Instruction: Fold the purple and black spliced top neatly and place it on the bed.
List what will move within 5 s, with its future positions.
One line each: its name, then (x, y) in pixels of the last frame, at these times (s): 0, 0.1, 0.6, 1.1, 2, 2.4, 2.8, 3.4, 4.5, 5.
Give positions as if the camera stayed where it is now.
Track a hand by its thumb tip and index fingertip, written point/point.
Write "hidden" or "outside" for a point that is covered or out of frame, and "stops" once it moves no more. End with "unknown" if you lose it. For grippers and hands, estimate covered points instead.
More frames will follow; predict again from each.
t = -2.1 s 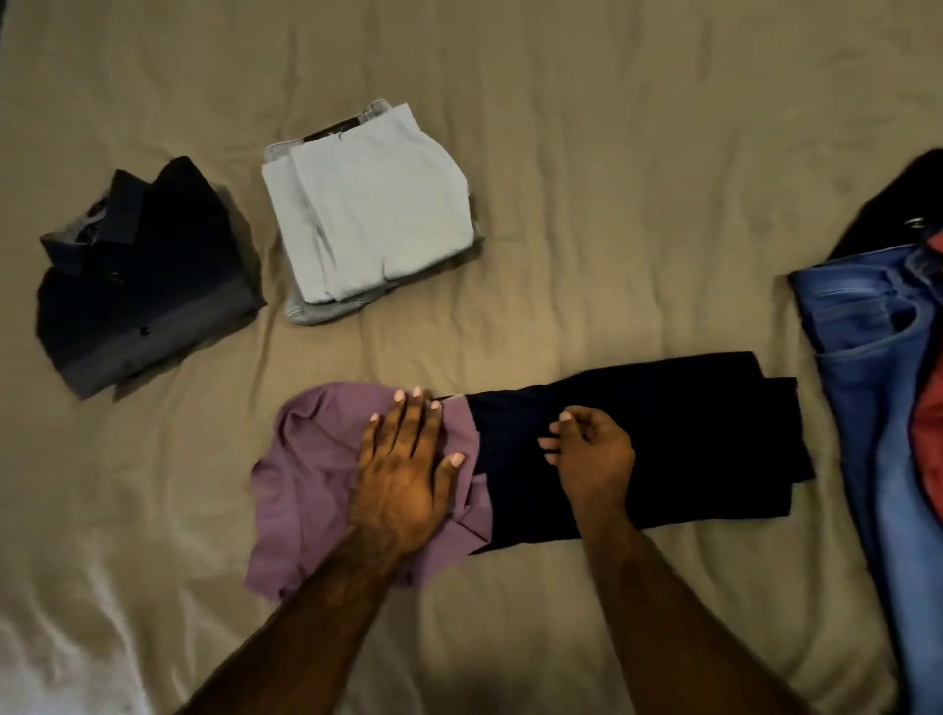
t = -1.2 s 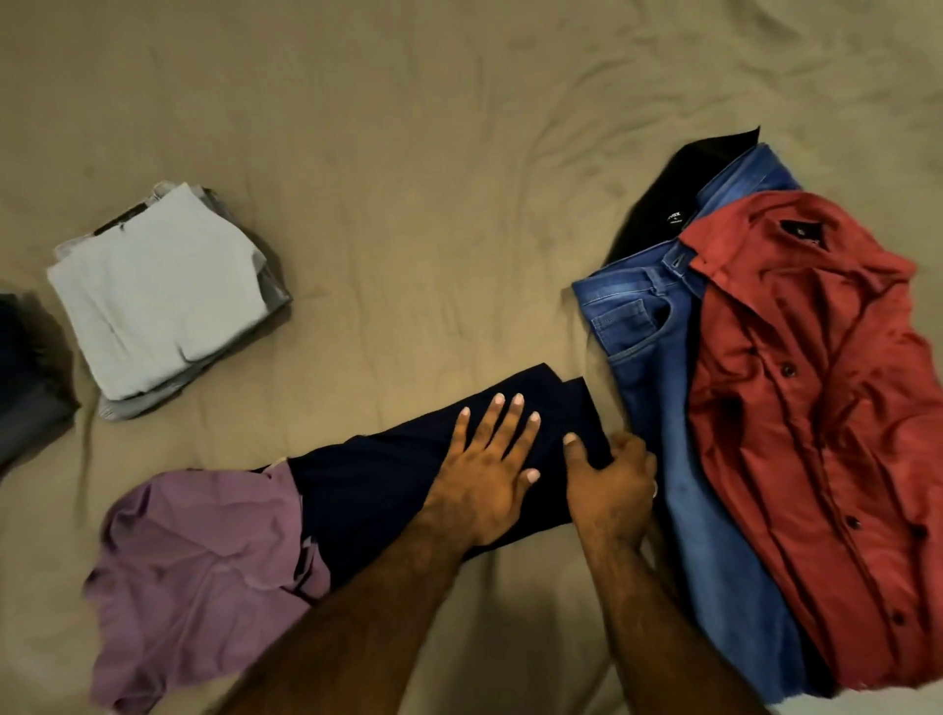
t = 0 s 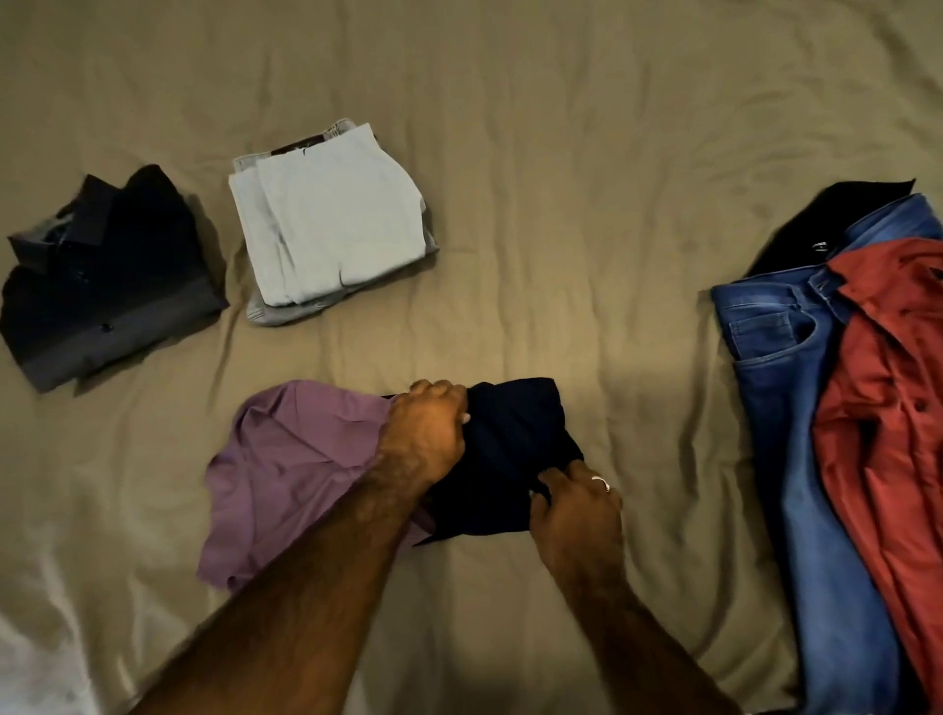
purple and black zip top: (398, 475) (394, 473) (388, 473) (319, 481) (268, 426) (352, 527) (370, 520) (367, 511) (475, 308) (569, 175)
left hand: (456, 415)/(456, 412) (433, 410)/(432, 407) (476, 428)/(473, 430) (256, 474)/(256, 468) (91, 468)/(208, 447) (251, 528)/(251, 563) (292, 518)/(279, 526) (258, 525)/(290, 535) (407, 281)/(408, 265) (531, 140)/(503, 100)
right hand: (528, 493)/(539, 478) (510, 487)/(519, 481) (516, 442)/(530, 445) (322, 474)/(312, 466) (254, 548)/(229, 507) (382, 522)/(399, 505) (364, 460)/(394, 476) (351, 442)/(358, 460) (483, 258)/(489, 237) (602, 130)/(645, 96)

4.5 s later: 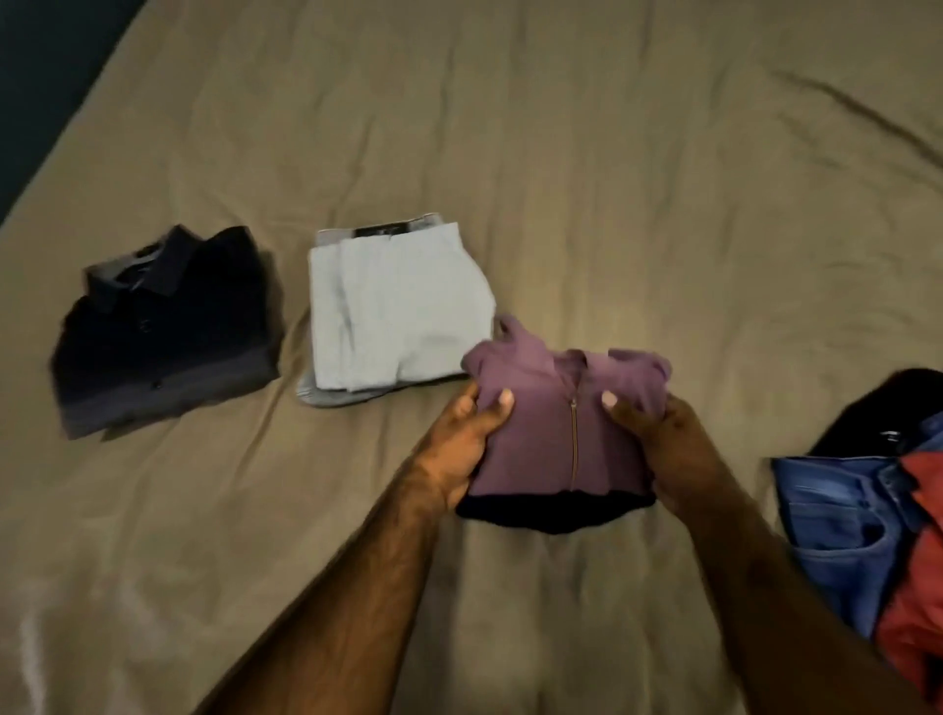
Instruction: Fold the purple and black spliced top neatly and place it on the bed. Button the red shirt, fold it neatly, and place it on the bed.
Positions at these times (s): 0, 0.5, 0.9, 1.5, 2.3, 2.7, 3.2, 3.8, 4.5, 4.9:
purple and black zip top: (564, 433) (684, 296) (655, 302) (716, 334) stops
red button-up shirt: (914, 590) (914, 590) (914, 590) (914, 590) outside (917, 671) outside hidden hidden hidden
left hand: (514, 409)/(511, 382) (647, 272)/(626, 227) (638, 331)/(628, 292) (848, 329)/(803, 254) outside outside outside unknown
right hand: (596, 403)/(600, 374) (720, 275)/(768, 250) (664, 327)/(682, 300) (929, 354)/outside outside outside outside unknown

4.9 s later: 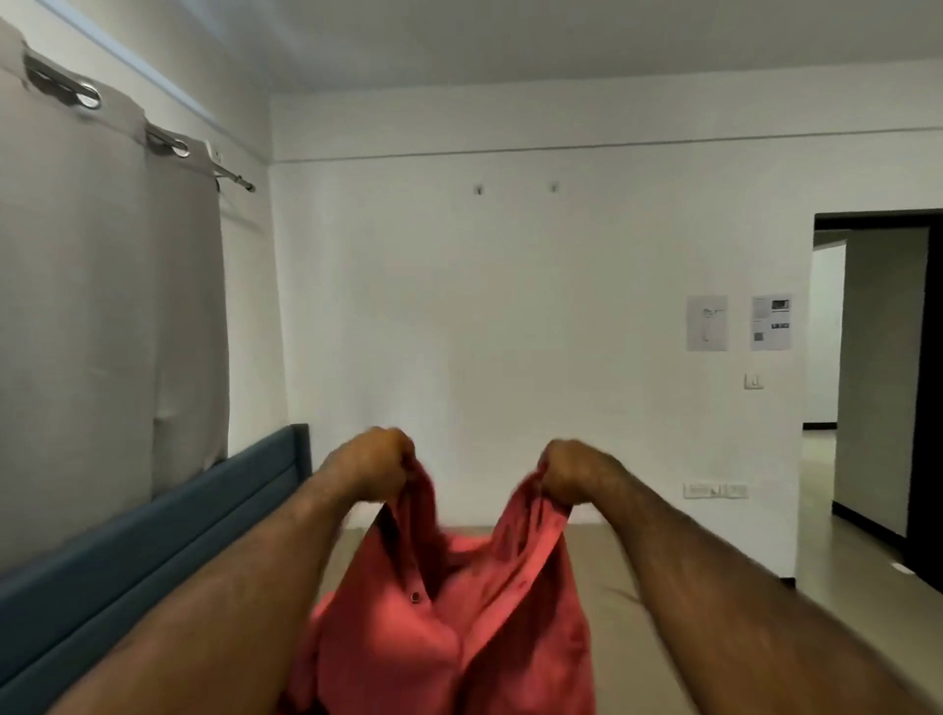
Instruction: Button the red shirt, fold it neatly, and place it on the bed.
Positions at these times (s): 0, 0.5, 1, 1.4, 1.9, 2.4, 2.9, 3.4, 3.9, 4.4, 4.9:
red button-up shirt: (457, 619) (494, 503) (444, 686) outside (395, 700) (412, 702) outside outside outside outside outside
left hand: (402, 460)/(409, 461) (383, 383)/(384, 393) (408, 513)/(405, 521) (366, 602)/(366, 604) (356, 572)/(359, 577) (382, 599)/(387, 605) (399, 572)/(397, 576) (415, 575)/(420, 580) (440, 601)/(443, 601) (428, 617)/(431, 620) (421, 606)/(423, 613)
right hand: (538, 459)/(541, 465) (585, 405)/(587, 401) (499, 533)/(503, 510) (452, 610)/(452, 590) (397, 578)/(401, 556) (390, 604)/(411, 576) (464, 561)/(486, 529) (450, 584)/(466, 554) (460, 599)/(482, 565) (442, 619)/(453, 572) (459, 611)/(479, 571)

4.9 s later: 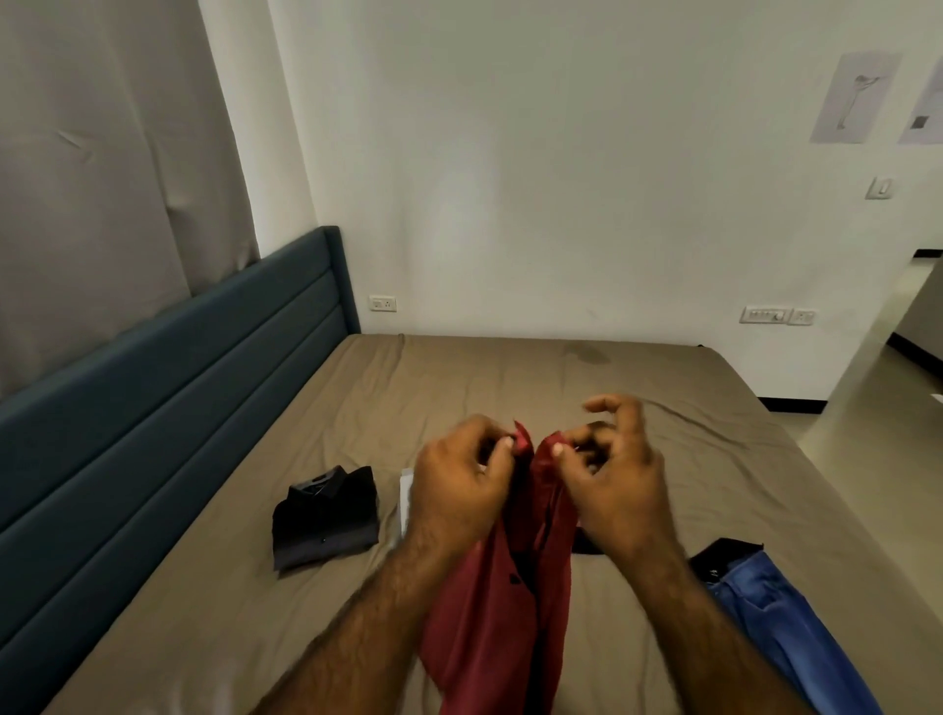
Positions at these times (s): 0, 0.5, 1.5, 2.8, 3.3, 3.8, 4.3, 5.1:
red button-up shirt: (504, 597) (521, 535) (576, 586) (582, 565) (579, 596) (531, 589) (434, 556) (380, 543)
left hand: (509, 438)/(511, 445) (420, 394)/(421, 402) (567, 465)/(569, 456) (568, 448)/(582, 446) (569, 488)/(578, 491) (537, 487)/(548, 489) (457, 479)/(465, 476) (413, 468)/(421, 455)
right hand: (556, 446)/(586, 406) (633, 403)/(666, 380) (578, 472)/(589, 407) (585, 455)/(610, 411) (586, 485)/(584, 472) (553, 485)/(548, 468) (465, 468)/(467, 458) (427, 448)/(425, 460)

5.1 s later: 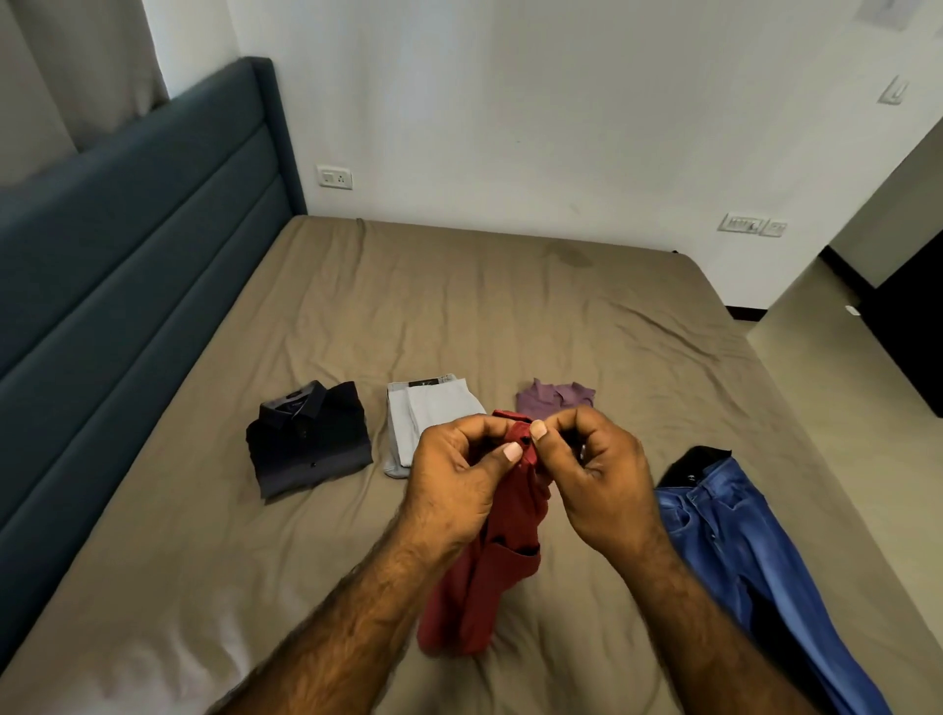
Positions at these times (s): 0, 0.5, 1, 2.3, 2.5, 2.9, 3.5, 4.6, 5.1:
red button-up shirt: (494, 548) (479, 533) (490, 549) (507, 522) (530, 508) (605, 559) (684, 643) (632, 602) (593, 590)
left hand: (515, 447)/(529, 433) (502, 424)/(515, 416) (516, 437)/(531, 432) (552, 361)/(545, 368) (540, 368)/(539, 357) (534, 485)/(536, 479) (640, 576)/(630, 551) (666, 469)/(668, 470) (599, 458)/(611, 463)
right hand: (539, 424)/(538, 440) (531, 410)/(528, 422) (537, 424)/(540, 437) (549, 444)/(562, 438) (591, 422)/(583, 421) (675, 424)/(668, 438) (708, 481)/(710, 504) (681, 474)/(647, 449) (637, 429)/(630, 462)

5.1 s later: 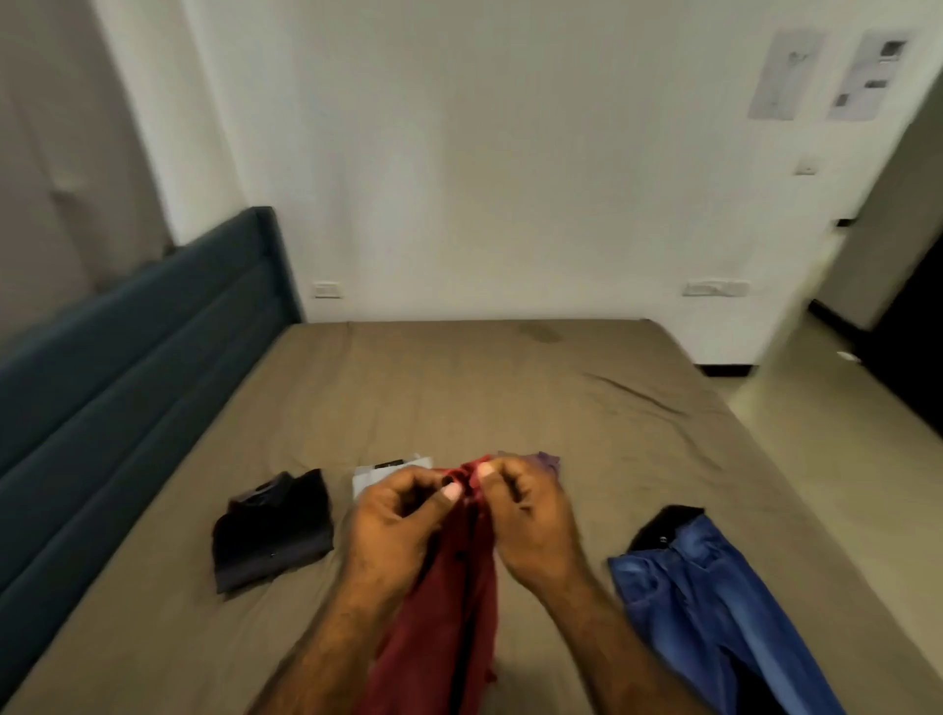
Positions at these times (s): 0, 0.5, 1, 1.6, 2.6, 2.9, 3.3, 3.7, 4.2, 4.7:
red button-up shirt: (445, 604) (528, 596) (521, 596) (511, 583) (518, 575) (515, 586) (511, 587) (488, 548) (485, 553) (489, 569)
left hand: (465, 491)/(469, 492) (542, 487)/(549, 489) (539, 477)/(543, 488) (535, 470)/(544, 474) (532, 451)/(546, 458) (525, 452)/(539, 460) (524, 453)/(532, 466) (487, 404)/(493, 424) (516, 445)/(513, 434) (495, 448)/(498, 450)
right hand: (494, 465)/(486, 492) (565, 486)/(552, 493) (553, 481)/(539, 480) (560, 483)/(551, 473) (551, 469)/(545, 451) (541, 471)/(541, 441) (542, 455)/(534, 463) (507, 477)/(514, 474) (527, 435)/(515, 441) (518, 454)/(513, 460)

